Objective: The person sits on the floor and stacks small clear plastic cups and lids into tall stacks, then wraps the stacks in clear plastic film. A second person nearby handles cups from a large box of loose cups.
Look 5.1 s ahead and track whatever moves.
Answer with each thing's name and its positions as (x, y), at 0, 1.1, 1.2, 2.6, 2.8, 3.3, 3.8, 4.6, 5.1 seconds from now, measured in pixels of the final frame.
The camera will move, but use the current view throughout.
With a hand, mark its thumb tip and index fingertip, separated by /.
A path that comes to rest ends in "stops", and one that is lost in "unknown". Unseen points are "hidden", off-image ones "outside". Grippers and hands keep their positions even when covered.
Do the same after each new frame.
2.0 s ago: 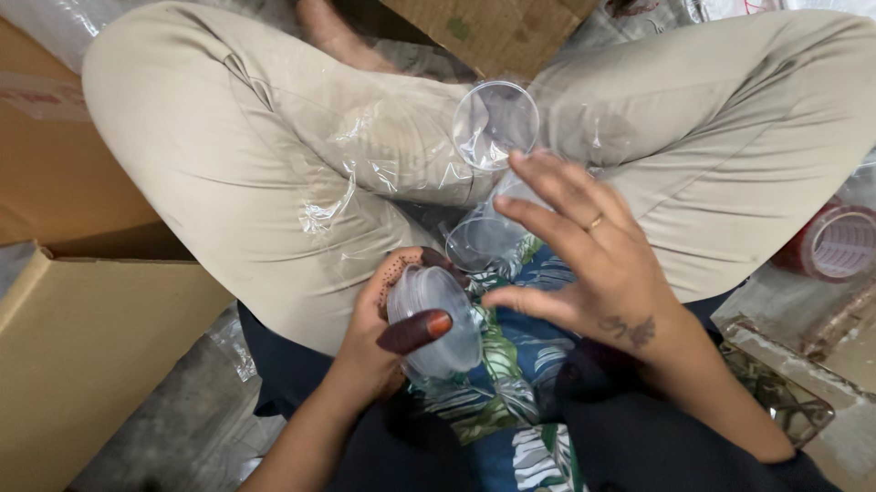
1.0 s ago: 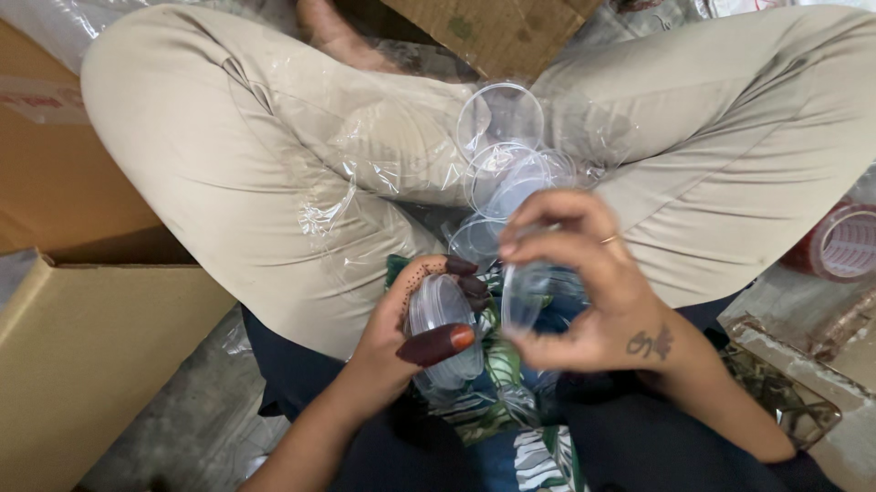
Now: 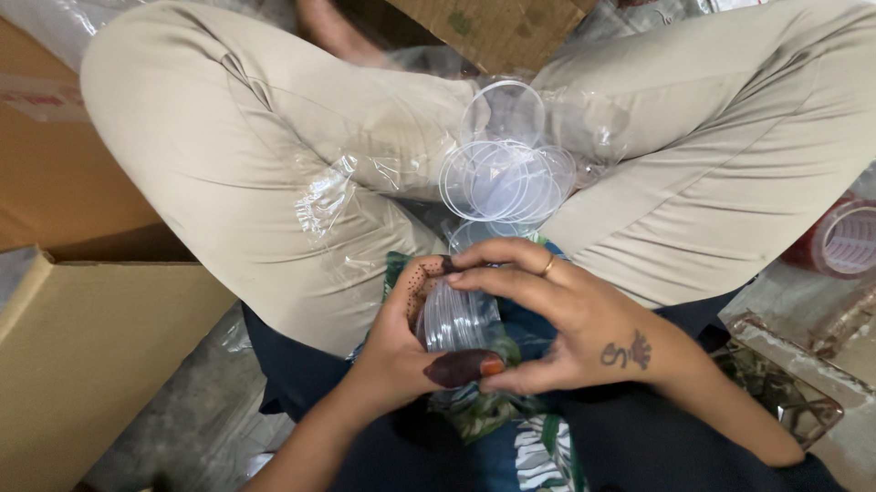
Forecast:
stack of clear plastic lids: (456, 318) (444, 310) (449, 312) (449, 337) (450, 337) (469, 338) (457, 338) hidden hidden
left hand: (486, 368)/(464, 268) (482, 349)/(462, 271) (482, 349)/(459, 263) (489, 398)/(483, 294) (490, 390)/(483, 286) (497, 398)/(481, 273) (499, 400)/(493, 289) (444, 245)/(347, 98) outside
right hand: (496, 386)/(463, 283) (499, 368)/(476, 267) (502, 372)/(476, 268) (512, 348)/(508, 323) (532, 339)/(526, 321) (517, 348)/(494, 305) (550, 308)/(539, 282) (549, 230)/(555, 154) outside

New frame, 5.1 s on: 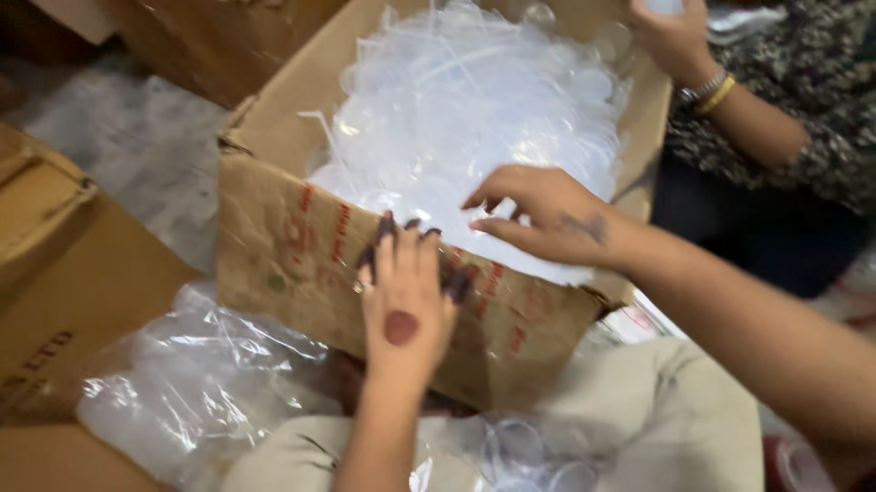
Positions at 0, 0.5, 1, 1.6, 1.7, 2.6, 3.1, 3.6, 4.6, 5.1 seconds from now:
handful of clear plastic lids: hidden hidden hidden (588, 189) (580, 212) outside outside outside outside outside
left hand: (452, 290)/(430, 229) (462, 294)/(442, 239) (463, 277)/(435, 235) (552, 332)/(472, 246) (605, 362)/(482, 264) outside outside outside outside outside
right hand: (477, 229)/(468, 208) (373, 167)/(303, 112) (448, 135)/(408, 94) (576, 164)/(594, 135) (571, 238)/(582, 198) outside outside outside outside outside

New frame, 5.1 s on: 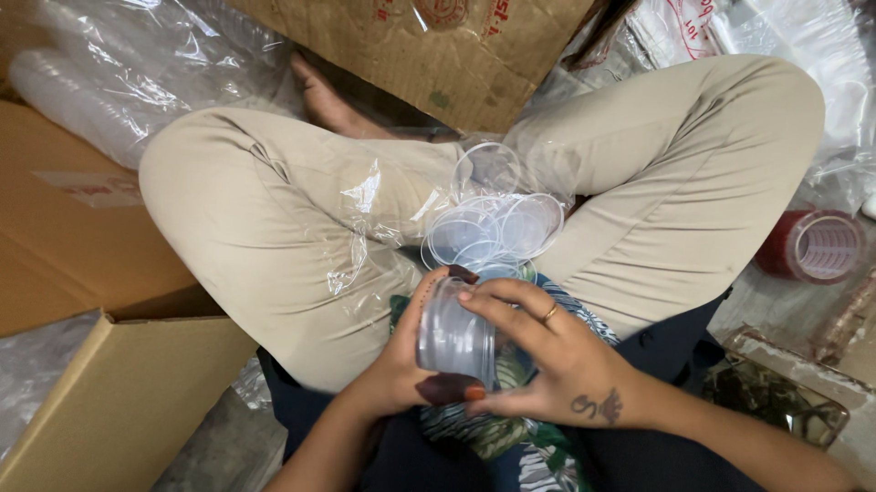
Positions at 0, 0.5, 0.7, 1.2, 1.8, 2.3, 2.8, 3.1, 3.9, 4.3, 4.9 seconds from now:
handful of clear plastic lids: (457, 336) (459, 325) (457, 319) (454, 318) (440, 310) (462, 345) (470, 331) (475, 332) (473, 322) stops
left hand: (471, 393)/(458, 272) (483, 376)/(461, 270) (485, 371)/(468, 270) (463, 369)/(467, 269) (430, 346)/(459, 253) (446, 379)/(491, 277) (472, 396)/(502, 293) (476, 391)/(501, 282) (473, 378)/(499, 277) (471, 377)/(502, 282) (474, 377)/(505, 283)
right hand: (481, 412)/(465, 301) (491, 389)/(503, 277) (491, 393)/(507, 273) (497, 400)/(485, 294) (518, 323)/(512, 282) (542, 299)/(581, 234) (511, 400)/(496, 346) (516, 396)/(509, 345) (519, 374)/(501, 318) (512, 366)/(497, 331) (518, 368)/(509, 339)

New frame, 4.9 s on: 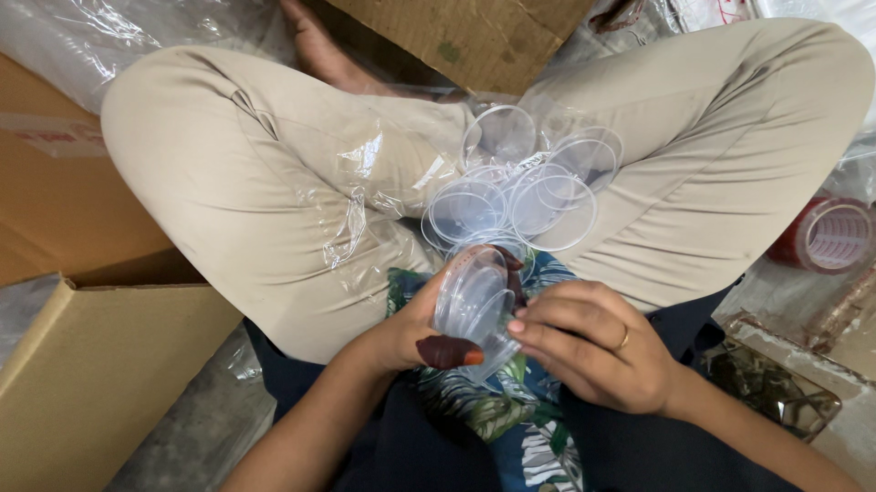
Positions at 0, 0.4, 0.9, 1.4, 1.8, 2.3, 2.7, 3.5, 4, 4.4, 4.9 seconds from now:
handful of clear plastic lids: (475, 303) (471, 299) (474, 296) (483, 308) (485, 308) (477, 296) (479, 303) (481, 302) (485, 300) (481, 298) (494, 312)
left hand: (474, 360)/(510, 260) (475, 355)/(506, 255) (483, 362)/(500, 249) (493, 378)/(514, 260) (493, 369)/(517, 262) (496, 362)/(521, 273) (502, 378)/(526, 275) (490, 377)/(522, 268) (487, 372)/(517, 260) (482, 365)/(519, 256) (499, 372)/(525, 267)
right hand: (520, 351)/(514, 322) (606, 355)/(586, 341) (511, 364)/(496, 298) (536, 369)/(535, 345) (530, 374)/(533, 350) (554, 359)/(558, 344) (569, 345)/(561, 324) (596, 352)/(576, 338) (601, 270)/(605, 219) (537, 342)/(504, 321) (540, 361)/(529, 327)

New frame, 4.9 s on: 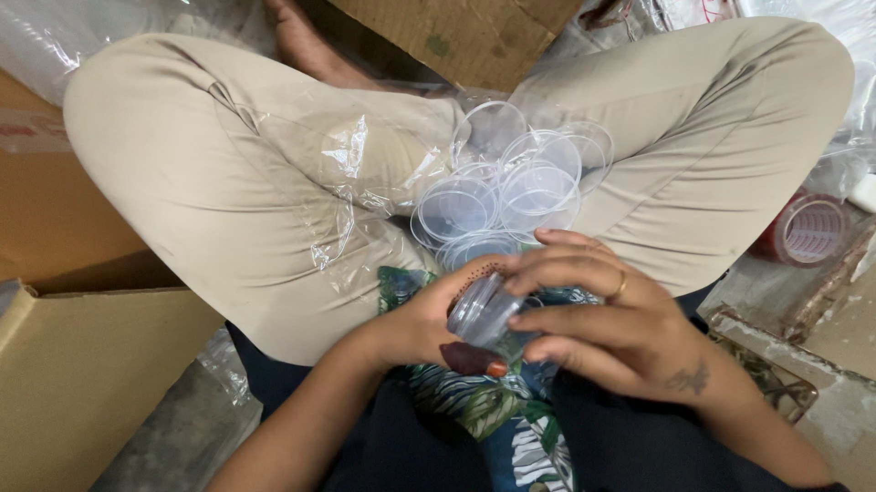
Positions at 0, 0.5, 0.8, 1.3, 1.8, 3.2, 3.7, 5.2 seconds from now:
handful of clear plastic lids: (486, 312) (482, 309) (473, 293) (470, 289) (479, 295) (473, 291) (475, 296) (483, 297)
left hand: (491, 371)/(516, 265) (489, 371)/(524, 277) (485, 346)/(514, 269) (484, 318)/(501, 245) (490, 339)/(507, 266) (497, 360)/(512, 260) (492, 361)/(510, 257) (490, 366)/(506, 251)
right hand: (534, 361)/(523, 326) (588, 355)/(565, 348) (564, 343)/(544, 327) (505, 344)/(494, 269) (523, 330)/(519, 285) (555, 325)/(554, 304) (518, 313)/(494, 271) (514, 311)/(493, 279)

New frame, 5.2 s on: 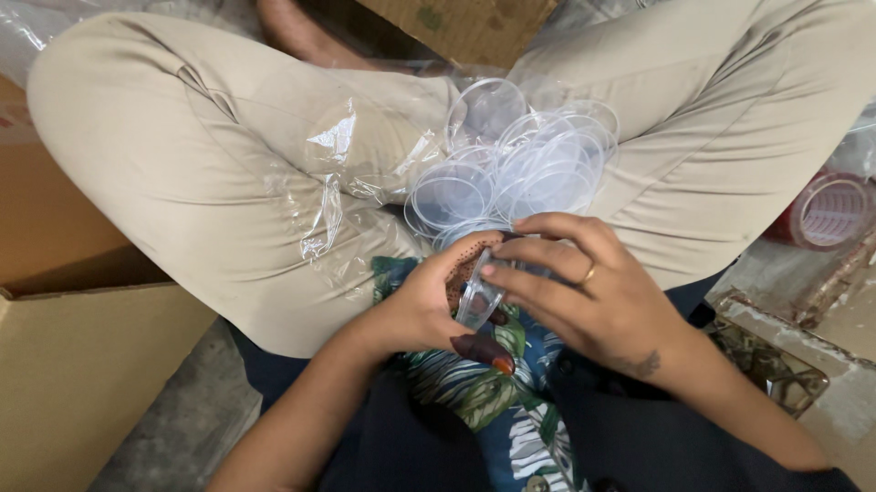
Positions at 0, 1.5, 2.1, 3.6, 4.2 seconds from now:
pile of loose clear plastic lids: (509, 174) (509, 174) (522, 190) (525, 222) (533, 246)
left hand: (487, 360)/(506, 239) outside (482, 245)/(469, 104) (535, 289)/(506, 173) (502, 299)/(488, 217)
right hand: (512, 304)/(489, 273) (513, 224)/(585, 109) (518, 253)/(561, 118) (519, 275)/(568, 170) (570, 293)/(586, 171)

